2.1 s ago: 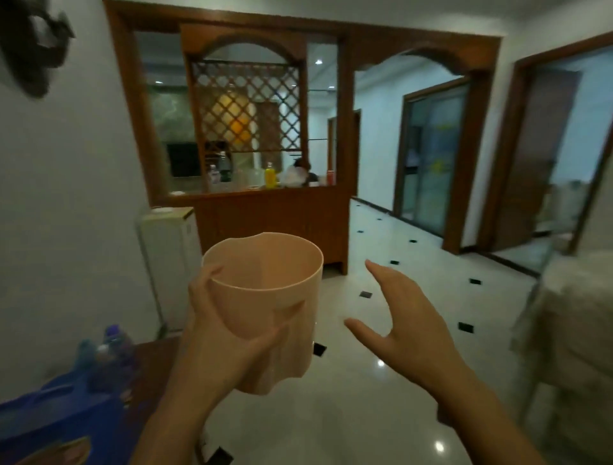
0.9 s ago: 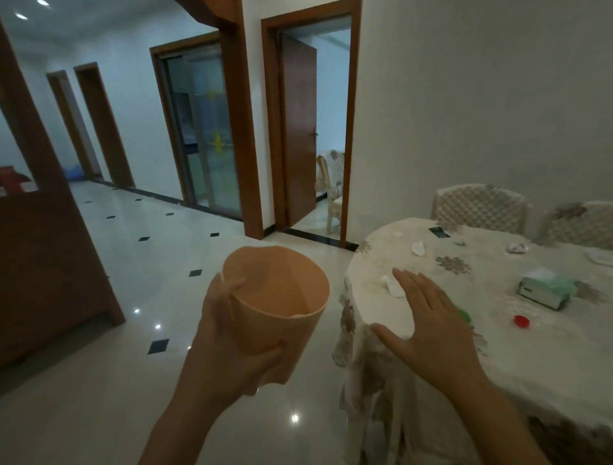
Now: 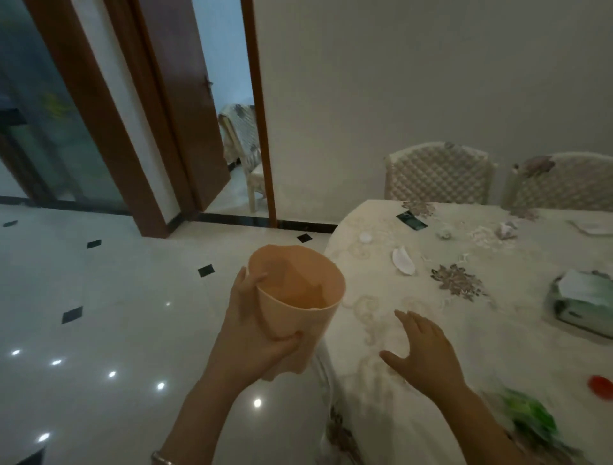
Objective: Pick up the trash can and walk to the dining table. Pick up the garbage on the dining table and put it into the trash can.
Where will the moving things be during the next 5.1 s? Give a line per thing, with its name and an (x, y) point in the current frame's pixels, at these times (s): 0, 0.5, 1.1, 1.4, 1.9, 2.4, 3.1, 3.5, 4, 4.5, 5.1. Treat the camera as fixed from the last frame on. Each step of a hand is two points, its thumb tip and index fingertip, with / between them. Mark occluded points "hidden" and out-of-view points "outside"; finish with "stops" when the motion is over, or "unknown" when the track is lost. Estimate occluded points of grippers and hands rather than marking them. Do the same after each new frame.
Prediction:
peach plastic trash can: (295, 302) (339, 275) (370, 275) (396, 284) (445, 299) (443, 300) (353, 238) (319, 200) (324, 192) (322, 187) (332, 182)
bright green wrapper: (530, 415) (530, 415) (530, 415) (526, 412) (519, 408) (547, 289) (373, 224) (319, 204) (321, 196) (319, 188) (327, 185)
oblong white tissue: (403, 260) (403, 260) (403, 260) (403, 260) (403, 260) (403, 260) (403, 260) (403, 260) (390, 233) (330, 200) (331, 191)
left hand: (307, 337)/(262, 263) (335, 304)/(325, 246) (357, 311)/(367, 254) (380, 315)/(391, 258) (431, 330)/(440, 271) (423, 329)/(435, 269) (346, 265)/(340, 214) (315, 218)/(309, 179) (316, 210)/(317, 175) (318, 207)/(318, 172) (325, 200)/(324, 169)
right hand: (377, 349)/(396, 306) (406, 364)/(402, 355) (373, 282)/(384, 265) (459, 304)/(472, 291) (514, 427)/(525, 417) (527, 293)/(528, 288) (408, 248)/(416, 238) (380, 254)/(399, 245) (387, 236)/(387, 234) (331, 190)/(329, 186) (360, 237)/(365, 233)

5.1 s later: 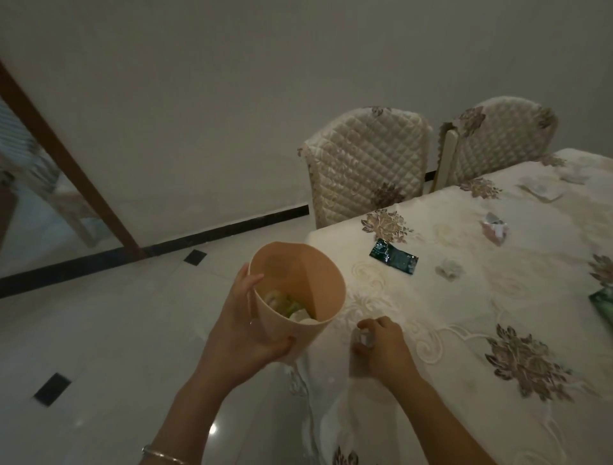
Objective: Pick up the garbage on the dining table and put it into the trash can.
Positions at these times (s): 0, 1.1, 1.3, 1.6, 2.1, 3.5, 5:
peach plastic trash can: (296, 295) (250, 237) (277, 212) (323, 177) (369, 168) (390, 156) (293, 36)
bright green wrapper: (286, 307) (220, 234) (253, 206) (305, 165) (354, 156) (376, 140) (283, 22)
oblong white tissue: (301, 315) (254, 263) (280, 238) (318, 203) (356, 194) hidden hidden
flat dark green sachet: (394, 256) (394, 256) (394, 256) (387, 253) (433, 220) (377, 173) (292, 50)
small white paper ball: (448, 269) (448, 269) (448, 269) (448, 269) hidden (442, 156) hidden
left hand: (298, 345)/(264, 271) (239, 280)/(235, 212) (266, 250)/(260, 187) (311, 208)/(310, 157) (349, 197)/(358, 149) (370, 183)/(381, 140) (288, 59)/(285, 25)
right hand: (358, 340)/(357, 323) (317, 229)/(329, 218) (362, 239)/(382, 230) (372, 248)/(397, 248) (434, 210)/(439, 206) (431, 159)/(446, 146) (327, 63)/(346, 50)

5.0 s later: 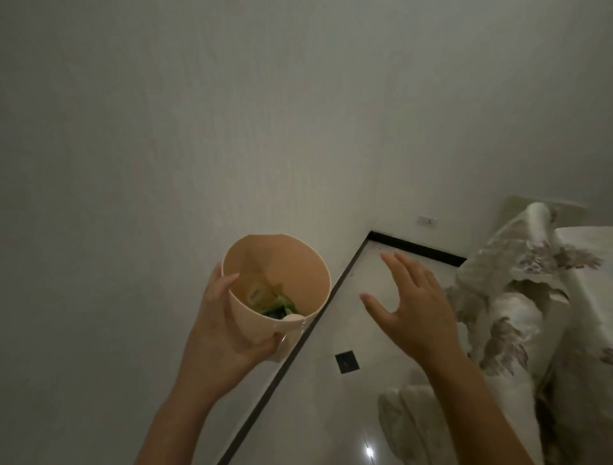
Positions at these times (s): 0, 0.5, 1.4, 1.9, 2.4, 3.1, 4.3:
peach plastic trash can: (276, 288) (388, 183) outside outside outside outside outside
bright green wrapper: (269, 298) (381, 188) (602, 166) outside outside outside outside
flat dark green sachet: (277, 313) (384, 192) (596, 171) outside outside hidden hidden
left hand: (286, 350)/(243, 273) (383, 217)/(372, 168) (584, 190)/(609, 144) outside outside outside outside
right hand: (361, 296)/(383, 253) (447, 227)/(475, 206) outside outside outside outside outside

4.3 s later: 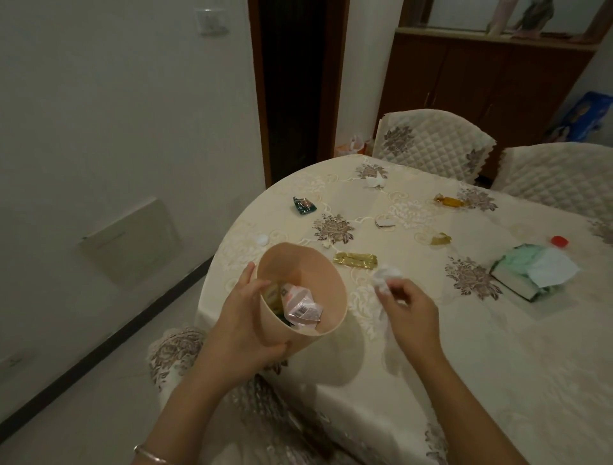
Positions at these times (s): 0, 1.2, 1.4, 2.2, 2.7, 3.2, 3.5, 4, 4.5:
peach plastic trash can: (301, 295) (175, 230) (183, 226) (201, 176) (209, 167) (200, 154) (221, 151) (268, 120) (304, 137)
flat white tissue: (385, 286) (164, 234) (173, 229) (194, 179) (199, 169) (206, 157) (211, 150) (261, 119) (296, 134)
crumpled white tissue: (307, 302) (307, 302) (307, 301) (193, 178) (201, 168) hidden hidden hidden hidden
white bottle cap: (262, 240) (262, 240) (262, 240) (262, 240) (253, 201) (209, 174) hidden hidden hidden
crumpled dark green packet: (304, 205) (304, 205) (304, 205) (304, 205) (304, 205) (304, 205) (304, 205) (306, 203) (320, 128)
left hand: (304, 352)/(280, 280) (167, 271)/(156, 214) (175, 263)/(168, 210) (193, 201)/(192, 168) (199, 184)/(209, 155) (184, 166)/(205, 150) (202, 159)/(226, 146) (257, 134)/(266, 113) (287, 152)/(305, 124)
right hand: (380, 286)/(378, 288) (290, 302)/(311, 294) (307, 309)/(302, 305) (263, 203)/(274, 194) (252, 198)/(260, 191) (206, 173)/(218, 166) (260, 155)/(270, 151) (300, 204)/(303, 202) (322, 130)/(325, 121)

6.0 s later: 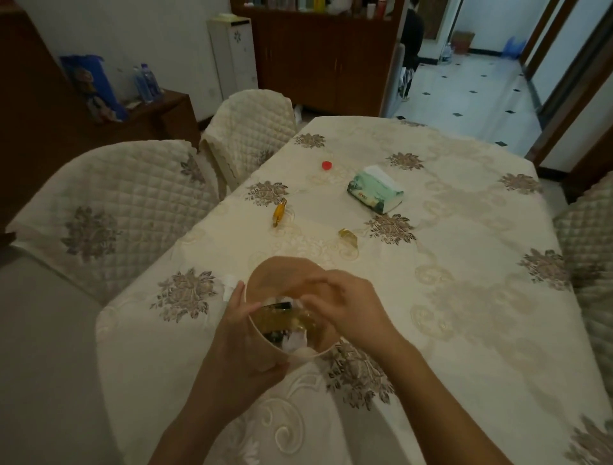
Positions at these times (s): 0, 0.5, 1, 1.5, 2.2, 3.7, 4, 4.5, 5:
peach plastic trash can: (292, 309) (277, 246) (282, 246) (252, 296) (172, 320) (132, 204) (172, 184) (159, 184) outside
crumpled dark green packet: (278, 318) (261, 249) (266, 246) hidden hidden hidden hidden hidden hidden
long gold wrapper: (285, 321) (266, 277) (271, 278) (245, 314) (185, 336) (172, 253) (188, 238) (183, 238) hidden
small gold wrapper: (348, 238) (344, 234) (360, 242) (255, 303) (178, 328) hidden hidden hidden hidden
small cardboard scrap: (330, 289) (330, 289) (330, 289) (330, 289) (261, 262) (139, 219) (178, 198) (165, 199) hidden
crumpled white paper scrap: (230, 287) hidden hidden hidden hidden (279, 203) (284, 206) (223, 160) outside
orange candy wrapper: (279, 213) (279, 213) (279, 213) (279, 213) (279, 213) (279, 213) (278, 209) (213, 161) outside
left hand: (293, 366)/(268, 300) (283, 292)/(254, 238) (286, 289)/(258, 236) (259, 351)/(223, 288) (192, 375)/(132, 318) (134, 236)/(112, 199) (171, 214)/(149, 177) (157, 213)/(138, 180) outside
right hand: (301, 296)/(299, 277) (346, 243)/(348, 225) (353, 232)/(349, 227) (318, 255)/(317, 242) (260, 259)/(255, 247) (275, 201)/(282, 199) (276, 206)/(287, 204) (206, 166)/(218, 162) outside

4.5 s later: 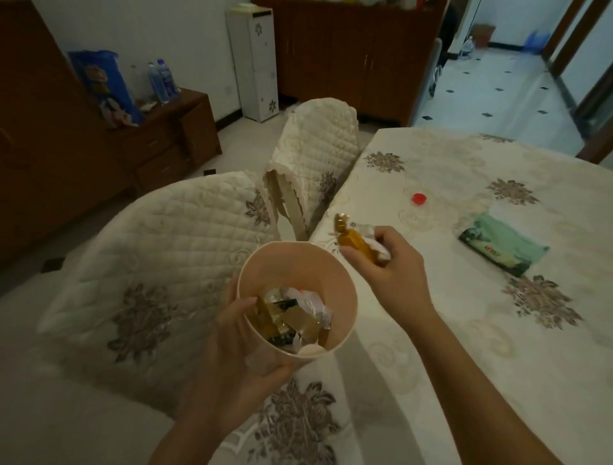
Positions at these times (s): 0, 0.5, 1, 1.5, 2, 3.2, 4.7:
peach plastic trash can: (297, 302) outside outside outside (9, 58) (340, 17) (418, 80)
crumpled white paper scrap: (372, 240) outside outside outside (10, 63) (337, 20) (416, 79)
orange candy wrapper: (354, 240) outside outside hidden hidden hidden hidden
red bottle cap: (419, 198) (419, 198) hidden hidden hidden hidden (442, 152)
left hand: (305, 364)/(260, 294) outside outside outside (27, 103)/outside (320, 29)/(349, 13) (396, 89)/(421, 74)
right hand: (343, 246)/(357, 238) outside outside outside (91, 92)/(120, 78) (357, 82)/(380, 74) (440, 148)/(452, 147)

